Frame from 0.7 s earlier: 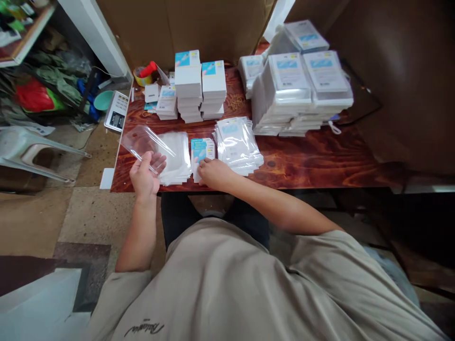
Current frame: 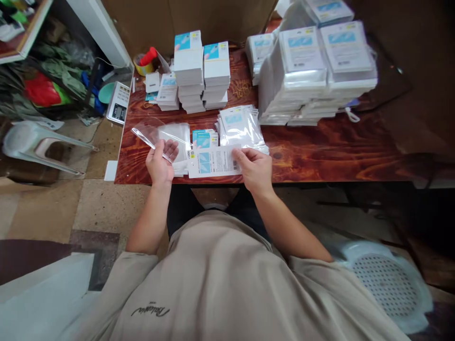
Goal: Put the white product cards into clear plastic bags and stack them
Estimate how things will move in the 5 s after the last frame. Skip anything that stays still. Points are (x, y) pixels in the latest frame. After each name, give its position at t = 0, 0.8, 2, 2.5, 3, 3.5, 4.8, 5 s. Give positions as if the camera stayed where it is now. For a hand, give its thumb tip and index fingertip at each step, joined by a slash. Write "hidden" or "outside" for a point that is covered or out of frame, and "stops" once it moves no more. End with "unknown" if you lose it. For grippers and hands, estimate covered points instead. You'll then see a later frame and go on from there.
white product card: (215, 162) (197, 149) (235, 129) (235, 129) (235, 129) (235, 129) hidden hidden
clear plastic bag: (159, 143) (189, 142) (235, 130) (235, 130) (235, 130) (235, 130) hidden hidden
white product card: (205, 140) (205, 140) (189, 148) (194, 158) (198, 162) (194, 148) (239, 131) (239, 131)
clear plastic bag: hidden hidden (134, 133) (136, 126) (144, 137) (149, 135) (239, 133) (239, 133)
white product card: hidden hidden (200, 139) (200, 139) (200, 139) hidden (206, 150) (207, 150)
clear plastic bag: hidden hidden hidden hidden hidden hidden (161, 138) (154, 131)
left hand: (163, 139)/(165, 143) (189, 148)/(187, 148) (142, 135)/(143, 138) (150, 136)/(151, 141) (153, 135)/(156, 142) (173, 143)/(170, 145) (165, 148)/(162, 156) (160, 143)/(161, 150)
right hand: (234, 151)/(235, 159) (215, 157)/(224, 164) (212, 159)/(220, 164) (215, 159)/(225, 163) (220, 161)/(229, 165) (216, 152)/(227, 159) (204, 173)/(206, 174) (208, 173)/(208, 174)

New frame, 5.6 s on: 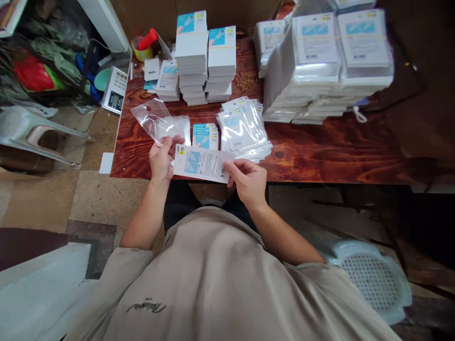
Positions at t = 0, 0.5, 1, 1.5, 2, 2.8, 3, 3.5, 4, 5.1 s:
white product card: (203, 164) (202, 141) (192, 132) (183, 128) (186, 122) (241, 119) (241, 119) (241, 119) (241, 119) hidden
clear plastic bag: (156, 123) (153, 121) (150, 115) (162, 119) (184, 122) (241, 121) (241, 121) (241, 121) (241, 121) hidden
white product card: (205, 138) (205, 138) (205, 138) (205, 138) (205, 138) (203, 144) (207, 143) (196, 137) (182, 136) (240, 118)
clear plastic bag: hidden hidden hidden hidden hidden (157, 130) (140, 121) (147, 120) (154, 118) (240, 120)
white product card: hidden hidden hidden hidden hidden hidden hidden (204, 161) (204, 161) (202, 145)
left hand: (170, 135)/(168, 139) (175, 132)/(171, 136) (159, 121)/(162, 125) (170, 129)/(168, 132) (198, 140)/(190, 136) (158, 134)/(156, 146) (148, 125)/(150, 131) (164, 120)/(164, 125) (160, 120)/(160, 124) (167, 144)/(154, 139)
right hand: (225, 161)/(227, 166) (223, 137)/(224, 145) (213, 131)/(216, 142) (207, 132)/(211, 143) (203, 133)/(214, 122) (205, 167)/(206, 169) (208, 145)/(207, 151) (215, 133)/(213, 146) (200, 146)/(202, 155) (203, 163)/(206, 151)

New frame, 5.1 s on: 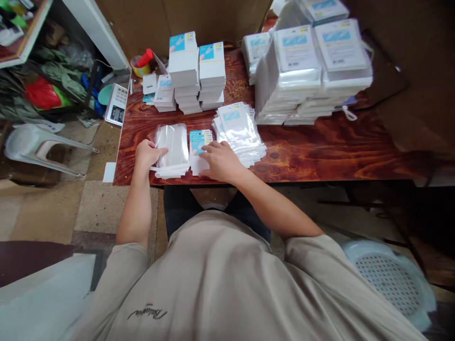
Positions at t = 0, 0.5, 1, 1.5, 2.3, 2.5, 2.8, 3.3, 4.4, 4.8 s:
white product card: (200, 151) (201, 152) (193, 151) (185, 141) (234, 125) (232, 127) (232, 127) (232, 127) (232, 127) hidden
clear plastic bag: (171, 146) (155, 138) (148, 129) (159, 131) (234, 127) (233, 129) (233, 129) (233, 129) (233, 129) hidden
white product card: hidden hidden (200, 168) (200, 168) (200, 168) (200, 151) (199, 149) (191, 149) (170, 137) (227, 128)
clear plastic bag: hidden hidden hidden hidden (172, 146) (172, 146) (159, 138) (153, 129) (168, 137) (228, 129)
left hand: (167, 151)/(155, 147) (160, 142)/(159, 143) (158, 128)/(159, 134) (170, 131)/(167, 134) (167, 152)/(158, 151) (165, 151)/(160, 154) (159, 140)/(158, 141) (158, 128)/(159, 134) (188, 147)/(186, 143) (169, 148)/(156, 145)
right hand: (202, 167)/(205, 156) (204, 179)/(206, 176) (213, 141)/(216, 155) (201, 152)/(205, 160) (223, 142)/(227, 132) (200, 177)/(204, 167) (206, 167)/(206, 170) (213, 142)/(213, 150) (188, 142)/(202, 139) (242, 130)/(248, 122)

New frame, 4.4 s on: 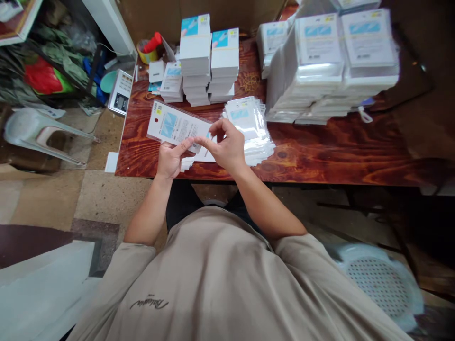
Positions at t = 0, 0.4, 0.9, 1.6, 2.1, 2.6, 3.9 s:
white product card: (179, 127) (237, 121) (238, 121) (238, 121) (238, 121) (238, 121) hidden
clear plastic bag: (177, 127) (238, 123) (239, 122) (239, 122) (239, 122) (239, 122) hidden
white product card: (204, 154) (204, 154) (206, 142) (209, 145) (204, 130) (186, 126) (244, 117)
clear plastic bag: hidden (176, 138) (170, 137) (146, 106) (164, 117) (168, 117) (242, 123)
white product card: hidden hidden hidden hidden (204, 159) (204, 159) (206, 147)
left hand: (195, 139)/(192, 136) (173, 141)/(160, 137) (164, 139)/(163, 141) (157, 118)/(153, 125) (175, 123)/(170, 127) (189, 130)/(183, 128) (158, 130)/(161, 136)
right hand: (195, 134)/(210, 132) (251, 125)/(258, 117) (205, 160)/(207, 159) (211, 149)/(213, 155) (223, 123)/(223, 140) (202, 137)/(211, 148) (210, 166)/(209, 168)

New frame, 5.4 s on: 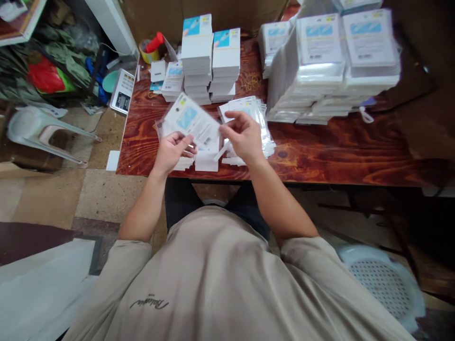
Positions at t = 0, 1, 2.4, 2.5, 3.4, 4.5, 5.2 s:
white product card: (193, 123) (238, 116) (238, 116) (238, 116) (238, 116) hidden hidden
clear plastic bag: (192, 124) (239, 118) (239, 118) (239, 118) (239, 118) hidden hidden
white product card: (206, 162) (208, 144) (196, 130) (197, 130) (207, 113) (237, 116) (237, 116)
clear plastic bag: hidden (160, 116) (153, 117) (154, 117) (207, 113) (237, 118) (237, 118)
white product card: hidden hidden (208, 163) (208, 163) (208, 163) (208, 143) (200, 132)
clear plastic bag: hidden hidden hidden hidden (178, 135) (157, 112) (158, 118)
left hand: (193, 135)/(190, 139) (163, 122)/(162, 130) (168, 123)/(166, 124) (171, 124)/(168, 125) (185, 130)/(181, 134) (161, 119)/(162, 127) (178, 127)/(176, 131)
right hand: (223, 124)/(225, 116) (216, 148)/(214, 152) (211, 136)/(218, 149) (210, 135)/(218, 147) (228, 121)/(229, 130) (226, 135)/(226, 152) (215, 139)/(221, 154)

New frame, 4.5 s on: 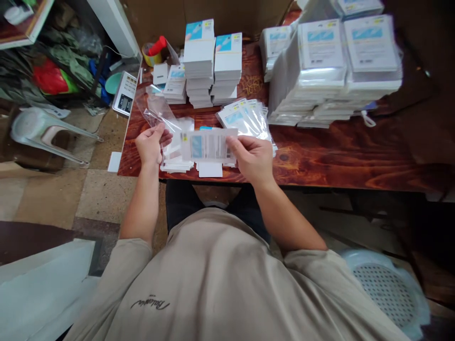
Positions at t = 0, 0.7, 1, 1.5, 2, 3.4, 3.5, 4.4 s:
white product card: (209, 146) (201, 135) (194, 128) (216, 119) (238, 121) stops
clear plastic bag: (159, 114) (160, 120) (173, 122) (215, 119) (238, 123) stops
white product card: (210, 169) (210, 169) (210, 169) (210, 169) (209, 148) (200, 136) (190, 136) (185, 120)
clear plastic bag: hidden hidden hidden (179, 139) (177, 138) (160, 125) (164, 127) (185, 122)
left hand: (162, 121)/(163, 129) (179, 129)/(177, 133) (195, 133)/(191, 131) (188, 136)/(180, 136) (173, 145)/(163, 141) (176, 135)/(172, 138) (177, 136)/(172, 138) (195, 168)/(192, 147)
right hand: (227, 138)/(227, 154) (216, 141)/(222, 156) (212, 131)/(220, 141) (238, 125)/(243, 119) (205, 177)/(204, 165) (221, 128)/(221, 143) (216, 128)/(217, 144) (191, 132)/(199, 138)

